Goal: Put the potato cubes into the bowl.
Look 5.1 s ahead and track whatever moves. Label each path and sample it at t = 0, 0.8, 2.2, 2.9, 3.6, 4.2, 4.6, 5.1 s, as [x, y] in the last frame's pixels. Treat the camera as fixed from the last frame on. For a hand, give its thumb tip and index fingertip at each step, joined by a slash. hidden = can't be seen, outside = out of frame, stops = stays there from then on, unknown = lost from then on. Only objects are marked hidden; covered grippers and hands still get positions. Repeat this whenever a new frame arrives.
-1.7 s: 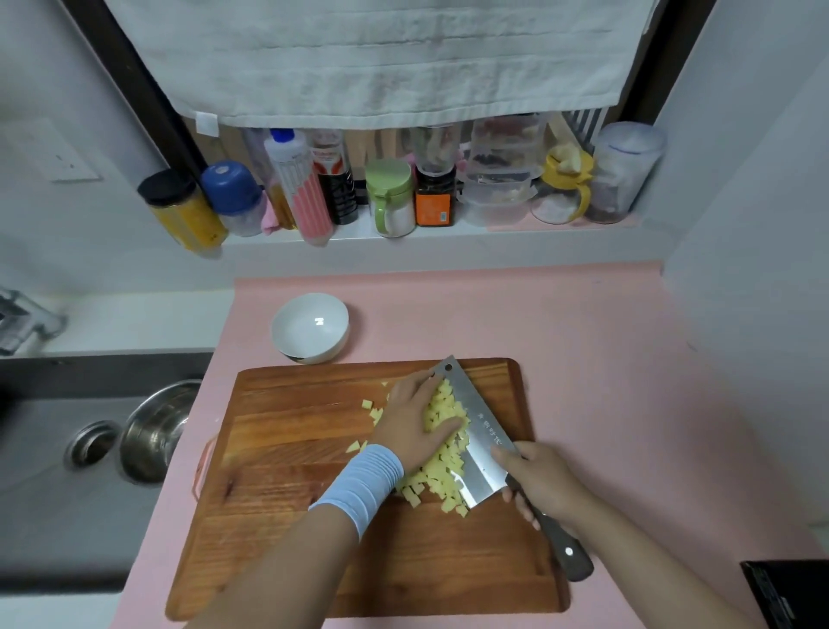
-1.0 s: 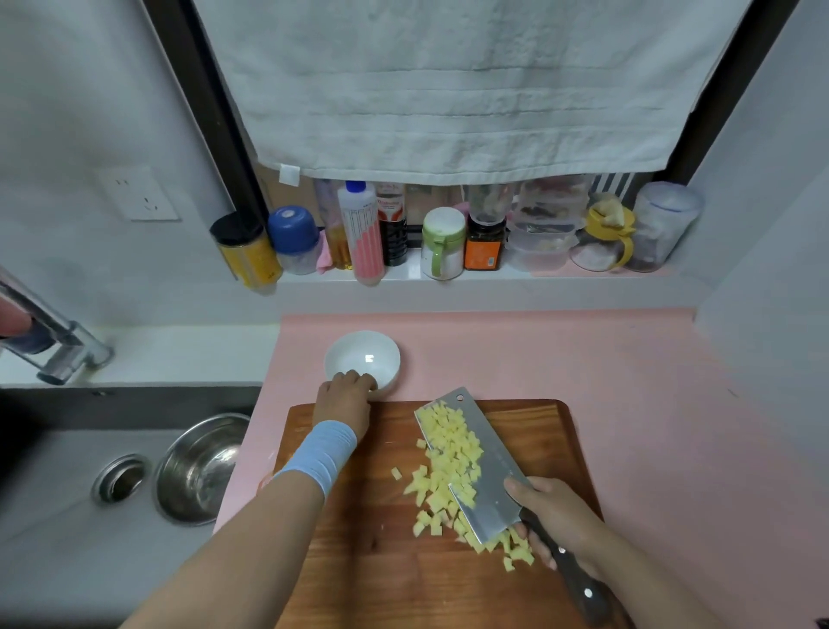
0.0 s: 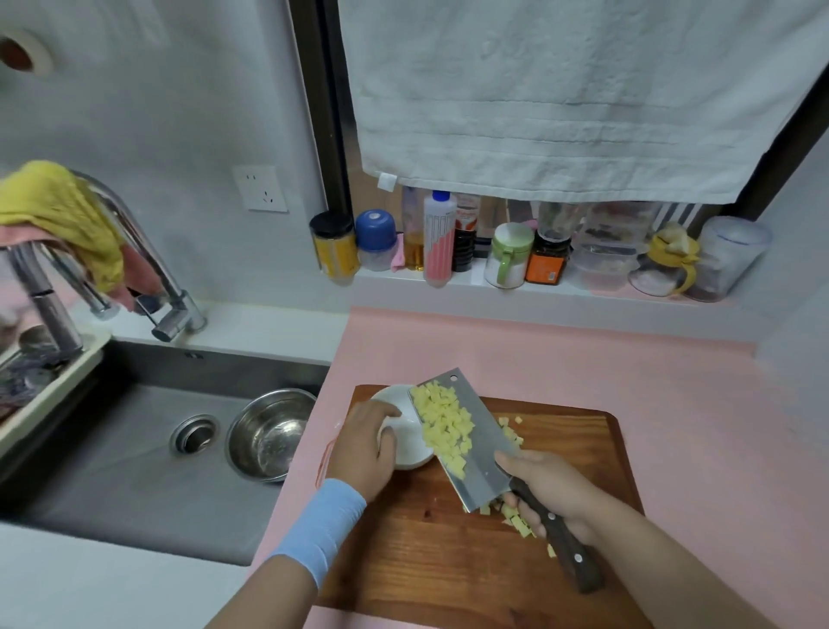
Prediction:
steel cleaver with dark handle: [490, 471] [467, 454] [617, 527] [638, 568] [585, 549] [505, 482] [473, 471] [469, 467]
pile of yellow potato cubes: [444, 423] [408, 419] [514, 483] [514, 470] [514, 471] [469, 439] [425, 419] [413, 442]
left hand: [387, 429]/[398, 414] [409, 420]/[415, 400] [483, 504]/[486, 480] [559, 495]/[559, 477] [573, 524]/[560, 461] [493, 447]/[482, 409] [429, 416]/[425, 404] [406, 415]/[410, 418]
right hand: [494, 453]/[488, 472] [475, 441]/[477, 453] [629, 518]/[620, 532] [652, 571]/[644, 592] [591, 541]/[583, 566] [514, 469]/[506, 490] [480, 463]/[478, 475] [481, 454]/[479, 469]

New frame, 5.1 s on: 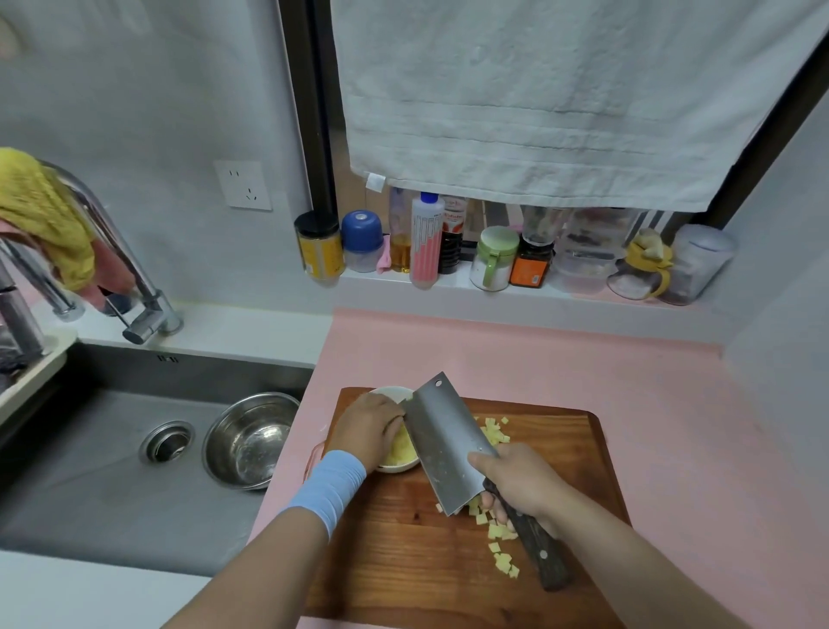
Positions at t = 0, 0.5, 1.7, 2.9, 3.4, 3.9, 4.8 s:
steel cleaver with dark handle: [461, 467] [465, 465] [586, 497] [542, 502] [470, 452] [448, 446] [481, 431]
pile of yellow potato cubes: [402, 445] [402, 445] [504, 484] [511, 462] [439, 409] [406, 436] [470, 505]
left hand: [396, 416]/[400, 420] [389, 428]/[397, 426] [530, 464]/[517, 428] [542, 476]/[514, 417] [458, 415]/[449, 385] [422, 416]/[419, 383] [412, 415]/[418, 401]
right hand: [474, 454]/[471, 468] [479, 454]/[475, 466] [594, 495]/[589, 507] [550, 489]/[540, 508] [478, 439]/[469, 453] [457, 429]/[454, 442] [491, 422]/[490, 433]

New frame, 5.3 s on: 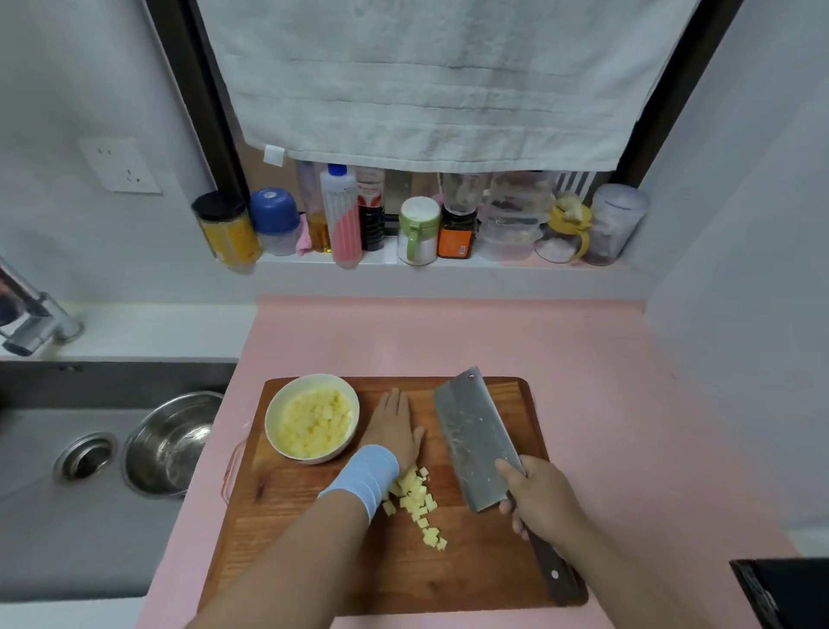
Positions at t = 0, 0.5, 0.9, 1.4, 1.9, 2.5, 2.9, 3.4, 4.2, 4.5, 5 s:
steel cleaver with dark handle: [488, 467] [490, 490] [481, 503] [446, 506] [442, 476] [363, 437] [365, 414] [364, 410] [455, 502] stops
pile of yellow potato cubes: [414, 497] [429, 515] [411, 478] [413, 475] [416, 443] [347, 424] [355, 423] [339, 420] [316, 415] stops
left hand: [419, 419]/[399, 389] [456, 553]/[434, 457] [432, 477]/[381, 426] [446, 482]/[402, 425] [445, 445]/[423, 395] [348, 400]/[347, 389] [355, 425]/[353, 402] [332, 411]/[335, 406] [365, 515]/[371, 491] [404, 513]/[375, 465] [400, 472]/[391, 431]
right hand: [500, 459]/[494, 468] [503, 487]/[495, 500] [489, 507]/[486, 517] [440, 514]/[442, 529] [442, 474]/[435, 490] [366, 431]/[361, 446] [369, 411]/[367, 426] [369, 403]/[368, 415] [467, 499]/[461, 512] [458, 498]/[455, 510] [458, 493]/[458, 502]

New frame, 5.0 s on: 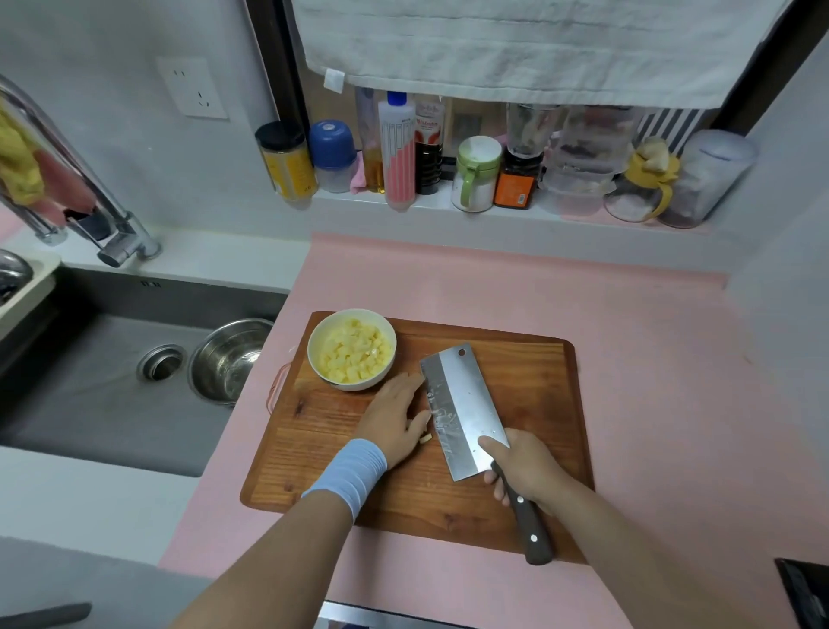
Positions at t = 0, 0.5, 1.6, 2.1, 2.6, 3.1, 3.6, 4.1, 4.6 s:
steel cleaver with dark handle: [474, 440] [451, 462] [452, 436] [432, 481] [431, 484] [414, 394] [410, 372] [494, 382] [479, 419]
left hand: [426, 408]/[422, 370] [415, 442]/[384, 390] [372, 423]/[376, 407] [377, 447]/[374, 420] [344, 423]/[359, 404] [397, 372]/[414, 338] [364, 352]/[377, 318] [361, 319]/[371, 309] [439, 431]/[441, 424]
right hand: [481, 436]/[480, 445] [462, 462]/[465, 472] [464, 432]/[458, 449] [442, 483]/[439, 496] [442, 481]/[435, 500] [420, 389]/[413, 406] [418, 365]/[412, 379] [515, 405]/[502, 395] [502, 451]/[487, 415]

